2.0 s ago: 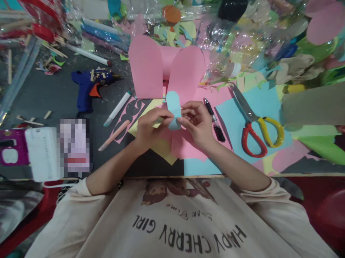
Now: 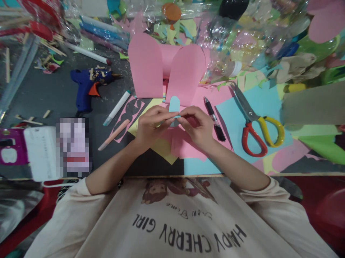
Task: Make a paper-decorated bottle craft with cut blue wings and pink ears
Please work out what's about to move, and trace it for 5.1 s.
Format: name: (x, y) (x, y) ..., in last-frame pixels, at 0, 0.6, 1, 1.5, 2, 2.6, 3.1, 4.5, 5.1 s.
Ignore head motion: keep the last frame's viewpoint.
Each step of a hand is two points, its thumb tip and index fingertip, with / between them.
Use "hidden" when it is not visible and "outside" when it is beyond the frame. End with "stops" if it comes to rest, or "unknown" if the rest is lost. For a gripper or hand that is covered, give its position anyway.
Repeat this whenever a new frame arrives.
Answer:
small blue paper wing cutouts: (175, 111) (175, 115) (175, 115) (175, 116) (175, 116) (175, 117) (175, 117) (176, 123) (172, 110)
left hand: (176, 121)/(181, 115) (176, 118)/(175, 115) (176, 118)/(176, 116) (176, 118)/(175, 117) (176, 118)/(175, 119) (177, 119)/(173, 119) (176, 117)/(173, 120) (175, 115)/(172, 116) (172, 110)/(167, 111)
right hand: (178, 117)/(177, 120) (180, 117)/(180, 120) (179, 117)/(179, 120) (179, 117)/(179, 122) (178, 118)/(178, 122) (178, 118)/(178, 121) (177, 117)/(177, 122) (178, 113)/(180, 118) (180, 116)/(183, 112)

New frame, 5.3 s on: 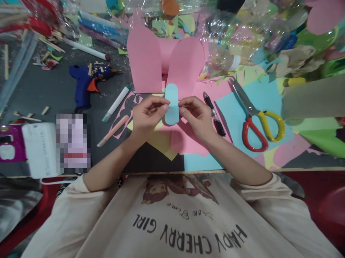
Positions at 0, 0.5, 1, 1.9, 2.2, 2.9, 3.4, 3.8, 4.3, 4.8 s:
small blue paper wing cutouts: (172, 105) (173, 107) (186, 114) (177, 104) (175, 106) (138, 107) stops
large light blue paper sheet: (252, 115) (252, 115) (252, 115) (252, 115) (252, 115) (252, 115) (241, 121) (284, 121) (193, 135) (188, 135)
left hand: (170, 105)/(168, 105) (174, 109)/(172, 110) (178, 118)/(183, 109) (166, 110)/(169, 104) (172, 113)/(169, 114) (134, 112)/(131, 116) (128, 118)/(132, 109) (128, 120)/(130, 111) (146, 125)/(148, 114) (155, 118)/(150, 100)
right hand: (178, 108)/(178, 109) (177, 111)/(176, 111) (182, 105)/(184, 109) (176, 110)/(180, 109) (174, 111)/(180, 118) (209, 134)/(210, 122) (244, 126)/(241, 128) (295, 110)/(300, 116) (181, 142)/(180, 144) (173, 143)/(169, 127)

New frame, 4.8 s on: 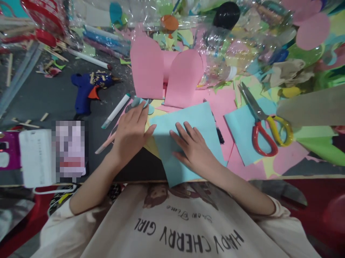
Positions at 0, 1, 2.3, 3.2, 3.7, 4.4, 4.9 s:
large light blue paper sheet: (188, 142) (185, 145) (185, 145) (186, 147) (186, 147) (186, 148) (185, 151)
black marker pen: (219, 134) (225, 115) (242, 104) stops
left hand: (155, 125)/(150, 108) (175, 169)/(181, 149) (174, 150)/(183, 134) (177, 149)/(174, 126) (176, 148)/(178, 128) (177, 150)/(180, 131) (179, 155)/(179, 138)
right hand: (173, 150)/(169, 133) (202, 138)/(204, 119) (188, 135)/(179, 124) (180, 143)/(178, 123) (180, 144)/(180, 123) (184, 143)/(181, 126) (180, 153)/(179, 131)

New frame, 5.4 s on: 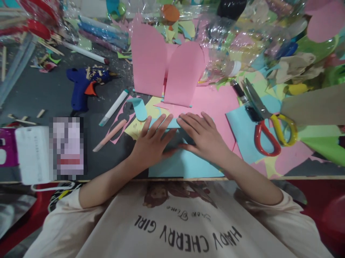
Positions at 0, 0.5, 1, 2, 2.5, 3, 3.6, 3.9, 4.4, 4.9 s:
left hand: (176, 147)/(176, 130) (178, 162)/(182, 139) (177, 158)/(182, 135) (178, 157)/(182, 134) (178, 157)/(180, 134) (179, 156)/(178, 131) (169, 141)/(171, 129) (164, 136)/(165, 131) (163, 140)/(173, 133) (171, 144)/(174, 133)
right hand: (178, 144)/(174, 120) (197, 132)/(188, 128) (196, 125)/(192, 122) (186, 159)/(179, 158) (183, 146)/(176, 141) (181, 146)/(173, 134) (182, 144)/(174, 135) (183, 144)/(175, 135) stops

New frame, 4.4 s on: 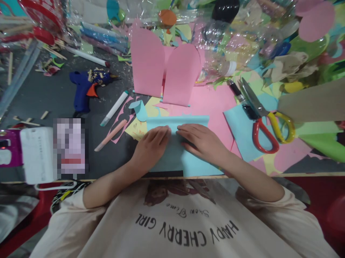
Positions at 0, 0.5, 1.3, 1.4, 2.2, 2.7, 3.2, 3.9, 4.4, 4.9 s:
left hand: (163, 139)/(172, 132) (171, 143)/(173, 132) (170, 141)/(174, 131) (170, 141)/(173, 132) (173, 141)/(175, 126) (173, 141)/(175, 125) (166, 143)/(160, 123) (173, 134)/(176, 119) (156, 137)/(157, 121) (166, 134)/(164, 119)
right hand: (182, 142)/(175, 134) (181, 144)/(176, 136) (181, 138)/(176, 136) (183, 136)/(176, 135) (182, 134)/(174, 131) (183, 133)/(180, 131) (197, 132)/(192, 124) (187, 135)/(179, 128) (204, 131)/(201, 118) (203, 124)/(199, 122)

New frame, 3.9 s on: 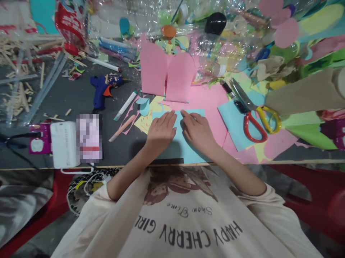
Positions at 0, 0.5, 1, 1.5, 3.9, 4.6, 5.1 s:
large light blue paper sheet: (182, 135) (182, 134) (182, 135) (182, 129) (169, 78) stops
scissors with red and yellow handles: (253, 108) (253, 108) (253, 108) (252, 108) (198, 141) (196, 142) (194, 144)
left hand: (174, 127)/(177, 115) (160, 129)/(160, 116) (169, 127)/(166, 114) (158, 112)/(158, 118) (157, 102)/(148, 96) (158, 104)/(148, 96) (160, 108)/(157, 101)
right hand: (187, 128)/(179, 122) (201, 125)/(199, 113) (200, 118)/(197, 117) (254, 118)/(256, 107) (202, 151)/(195, 152) (199, 153)/(192, 151) (199, 161)/(190, 152)

